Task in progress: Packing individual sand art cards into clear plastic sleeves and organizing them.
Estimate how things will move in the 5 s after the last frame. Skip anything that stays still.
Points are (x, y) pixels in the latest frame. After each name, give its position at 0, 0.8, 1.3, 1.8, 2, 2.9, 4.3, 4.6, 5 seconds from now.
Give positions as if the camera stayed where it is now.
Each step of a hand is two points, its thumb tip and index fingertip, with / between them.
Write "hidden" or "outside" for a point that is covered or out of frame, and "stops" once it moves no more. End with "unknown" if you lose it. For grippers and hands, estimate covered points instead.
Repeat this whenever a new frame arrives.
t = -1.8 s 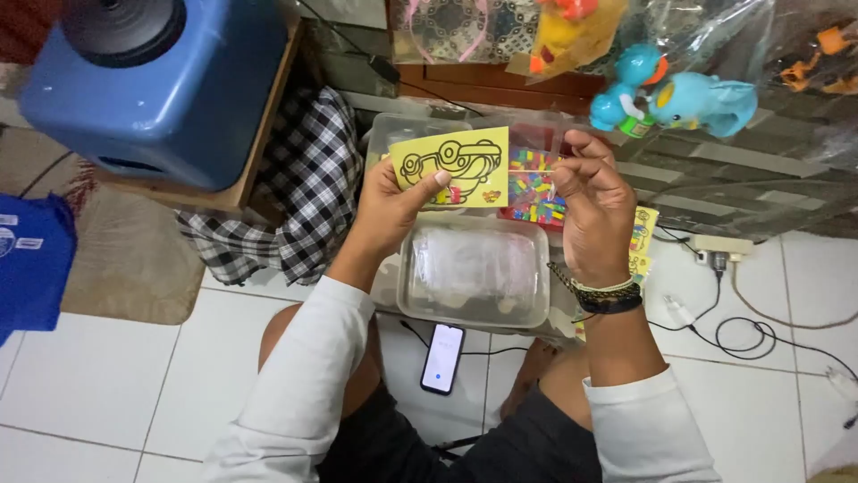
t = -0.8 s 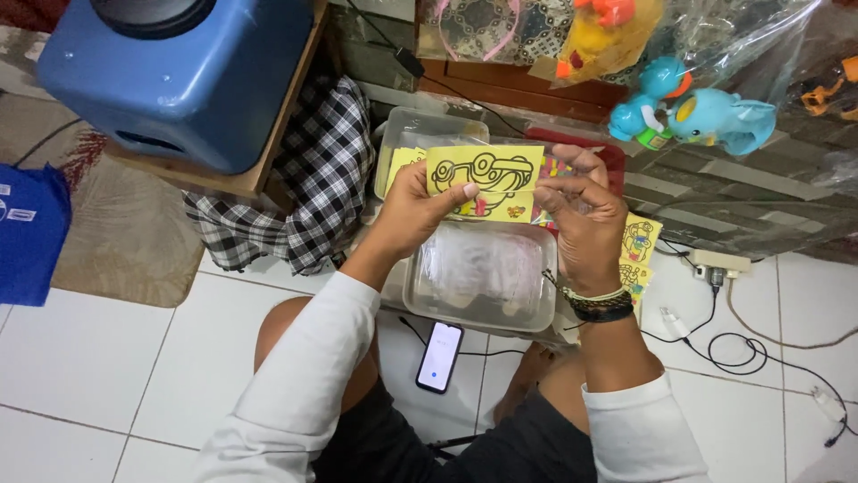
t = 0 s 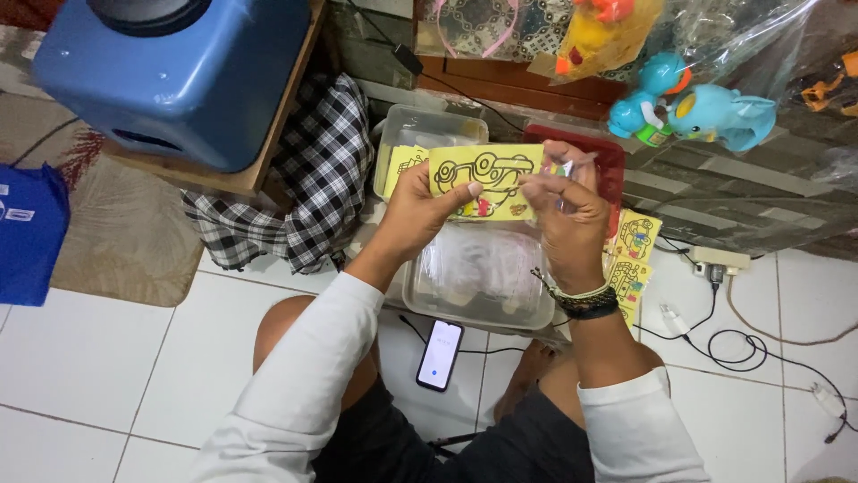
yellow car card in clear sleeve with color packet: (484, 182) (481, 174) (486, 178) (478, 173) (469, 166) (444, 155) (504, 164) (516, 181) (493, 224)
left hand: (483, 189)/(474, 180) (480, 183)/(470, 174) (487, 187)/(479, 177) (475, 178)/(466, 173) (469, 171)/(457, 167) (440, 156)/(429, 152) (495, 177)/(490, 158) (487, 174)/(484, 153) (486, 187)/(490, 161)
right hand: (514, 180)/(516, 169) (516, 200)/(500, 183) (501, 208)/(495, 188) (549, 177)/(548, 177) (544, 188)/(549, 173) (559, 182)/(566, 175) (571, 166)/(562, 168) (576, 168)/(570, 176) (525, 189)/(530, 190)

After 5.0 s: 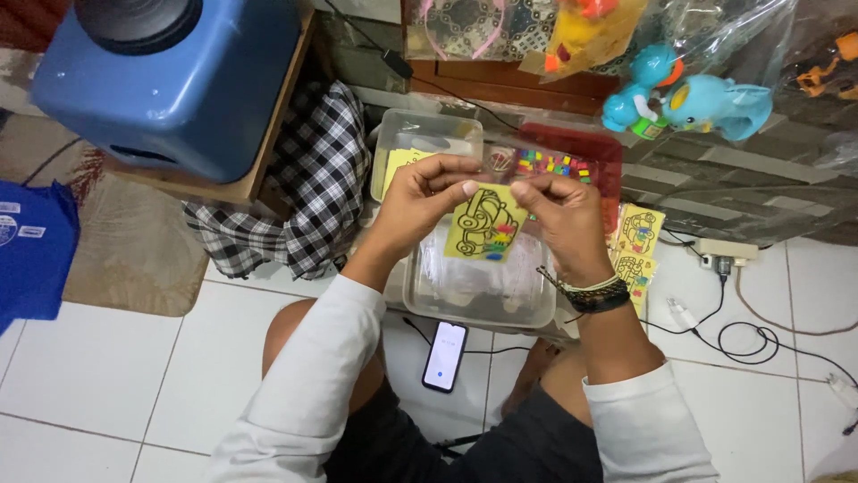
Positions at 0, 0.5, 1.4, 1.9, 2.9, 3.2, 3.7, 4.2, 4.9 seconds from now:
yellow car card in clear sleeve with color packet: (487, 223) (484, 223) (473, 214) (470, 209) (476, 219) (479, 223) (487, 209) (541, 211) (607, 205)
left hand: (477, 186)/(480, 160) (463, 180)/(456, 124) (457, 188)/(465, 169) (458, 188)/(464, 170) (454, 197)/(458, 189) (450, 196)/(453, 181) (458, 186)/(460, 172) (511, 188)/(506, 181) (565, 201)/(560, 199)
right hand: (518, 185)/(523, 187) (530, 174)/(521, 184) (500, 194)/(512, 161) (500, 192)/(507, 174) (504, 195)/(510, 189) (505, 194)/(511, 179) (515, 188)/(524, 182) (567, 203)/(576, 200) (638, 203)/(644, 200)

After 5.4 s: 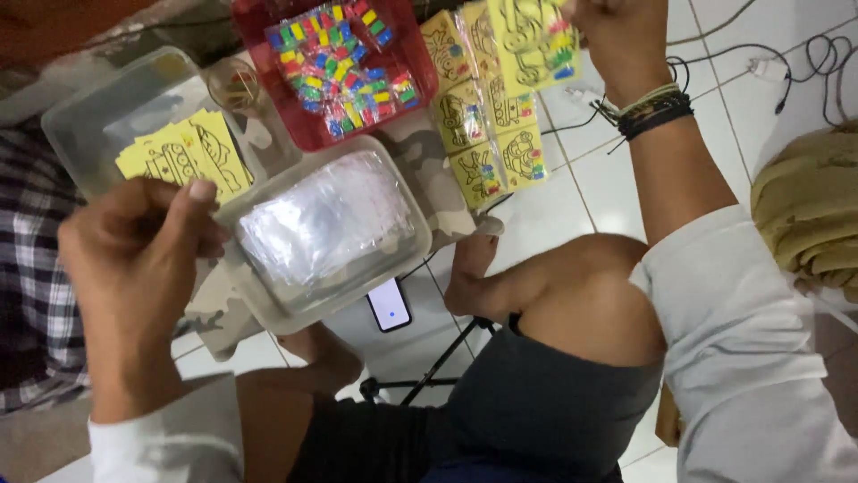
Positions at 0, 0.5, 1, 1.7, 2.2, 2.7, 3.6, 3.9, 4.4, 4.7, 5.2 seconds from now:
yellow car card in clear sleeve with color packet: (536, 34) (544, 61) (499, 38) (484, 45) stops
clear plastic sleeve: hidden hidden hidden (326, 213) (330, 207) (325, 206) (286, 251) (209, 233) (143, 221) (161, 195) (176, 188)
left hand: (204, 185)/(201, 208) (130, 289)/(128, 285) (135, 294)/(132, 297) (318, 243)/(296, 196) (326, 227)/(322, 226) (326, 219)/(328, 212) (227, 273)/(75, 178) (197, 274)/(206, 249) (155, 251)/(148, 229) (166, 248)/(155, 224) (177, 236)/(170, 214)
right hand: (569, 10)/(575, 10) (568, 60)/(573, 52) (519, 25)/(523, 18) (511, 7)/outside (339, 181)/(324, 169) (330, 164)/(322, 152) (245, 195)/(237, 181) (194, 216)/(188, 185) (144, 256)/(115, 212) (185, 231)/(184, 218) (176, 211)/(195, 211)

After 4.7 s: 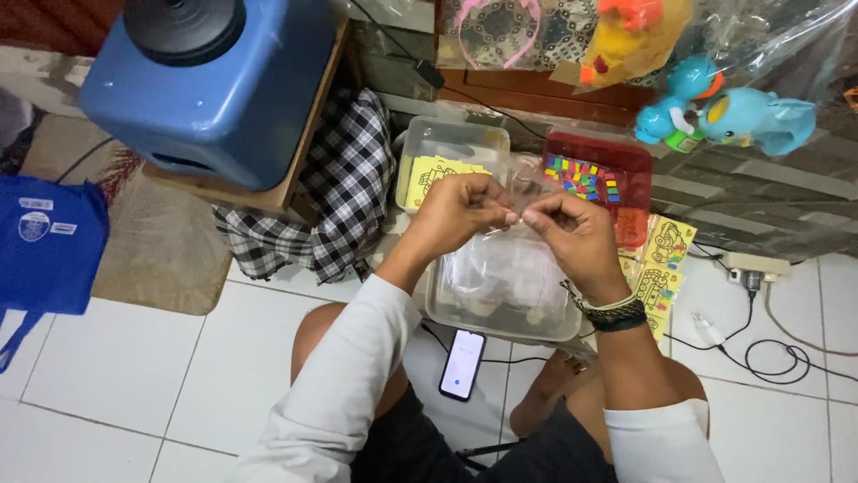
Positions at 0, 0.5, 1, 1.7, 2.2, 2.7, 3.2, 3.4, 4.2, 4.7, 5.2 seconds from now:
yellow tank card: (434, 184) (434, 184) (434, 184) (434, 184) (434, 184) (447, 183) (555, 155) (650, 164) (596, 174) (572, 189) (545, 202)
clear plastic sleeve: (526, 195) (530, 197) (526, 204) (463, 138) (418, 119) (424, 109) (456, 136) (489, 181) (513, 212) (517, 214) (542, 198)
left hand: (507, 219)/(509, 205) (500, 217)/(504, 205) (505, 239)/(511, 230) (433, 168)/(440, 159) (399, 158)/(405, 142) (404, 153)/(410, 138) (442, 173)/(450, 159) (475, 202)/(480, 195) (504, 234)/(514, 222) (502, 232)/(507, 221) (508, 227)/(504, 224)
right hand: (522, 218)/(526, 212) (532, 206)/(538, 212) (524, 222)/(528, 222) (525, 165)/(523, 163) (453, 179)/(468, 159) (457, 164)/(476, 148) (613, 156)/(619, 151) (694, 182)/(706, 183) (634, 173)/(643, 177) (612, 190)/(628, 186) (579, 198)/(587, 189)

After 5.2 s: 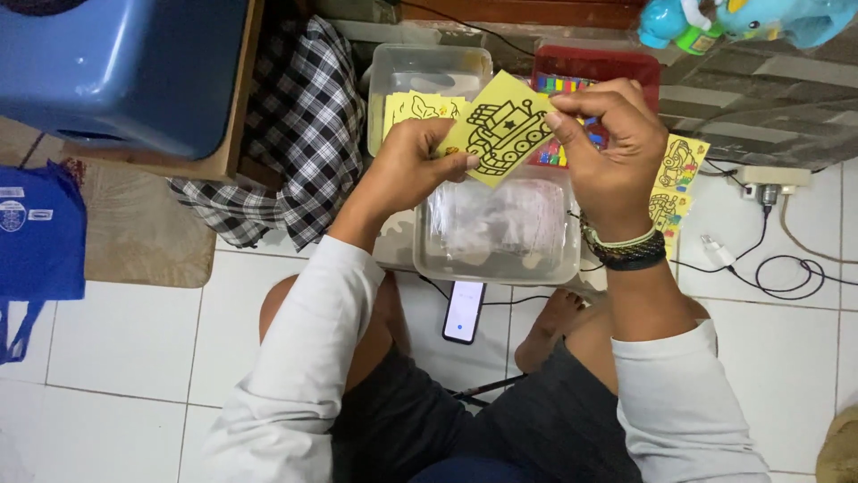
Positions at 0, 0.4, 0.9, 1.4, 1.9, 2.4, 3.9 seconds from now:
yellow tank card: (500, 127) (491, 136) (499, 140) (490, 161) (479, 174) (536, 96) (505, 110)
clear plastic sleeve: (509, 123) (507, 123) (509, 133) (504, 149) (498, 161) (547, 94) (530, 107)
left hand: (473, 162)/(469, 159) (482, 156)/(480, 145) (487, 147)/(491, 124) (484, 175)/(484, 162) (486, 172)/(490, 161) (463, 119)/(461, 80) (478, 120)/(481, 107)
right hand: (548, 118)/(556, 105) (534, 130)/(534, 111) (543, 106)/(531, 106) (519, 148)/(520, 150) (517, 163)/(524, 162) (596, 89)/(604, 103) (556, 125)/(557, 131)

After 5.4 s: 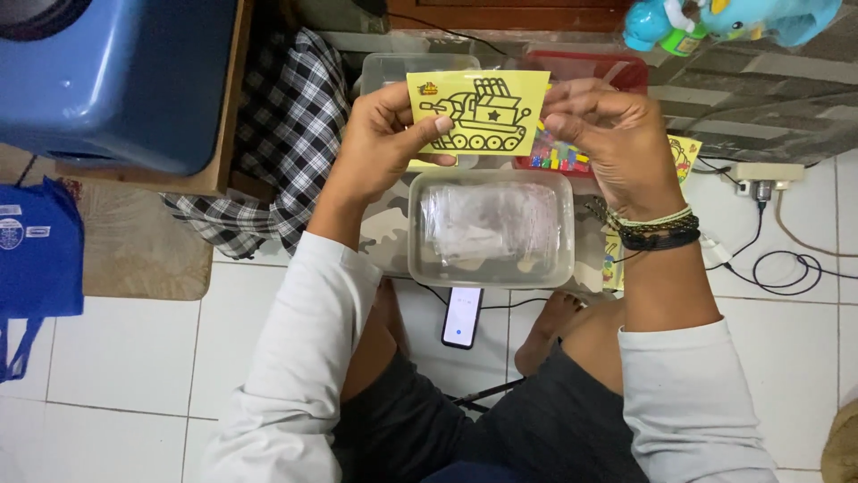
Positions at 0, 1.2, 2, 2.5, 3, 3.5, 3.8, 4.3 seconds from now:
yellow tank card: (476, 114) (457, 92) (469, 109) (466, 104) (439, 93) (438, 76) (440, 71) (449, 74)
clear plastic sleeve: (500, 113) (485, 89) (497, 105) (493, 99) (471, 82) (470, 64) (473, 56) (484, 59)
small multicolored packet: hidden hidden hidden hidden hidden (580, 119) (596, 115) (694, 48)
left hand: (448, 124)/(451, 97) (432, 97)/(431, 76) (446, 117)/(444, 98) (447, 113)/(441, 94) (413, 109)/(414, 82) (412, 97)/(412, 66) (419, 90)/(412, 71) (429, 92)/(421, 77)
right hand: (549, 126)/(554, 117) (530, 127)/(536, 121) (538, 120)/(538, 96) (548, 109)/(547, 100) (580, 140)/(573, 130) (584, 159)/(580, 149) (588, 126)/(598, 107) (701, 50)/(711, 24)

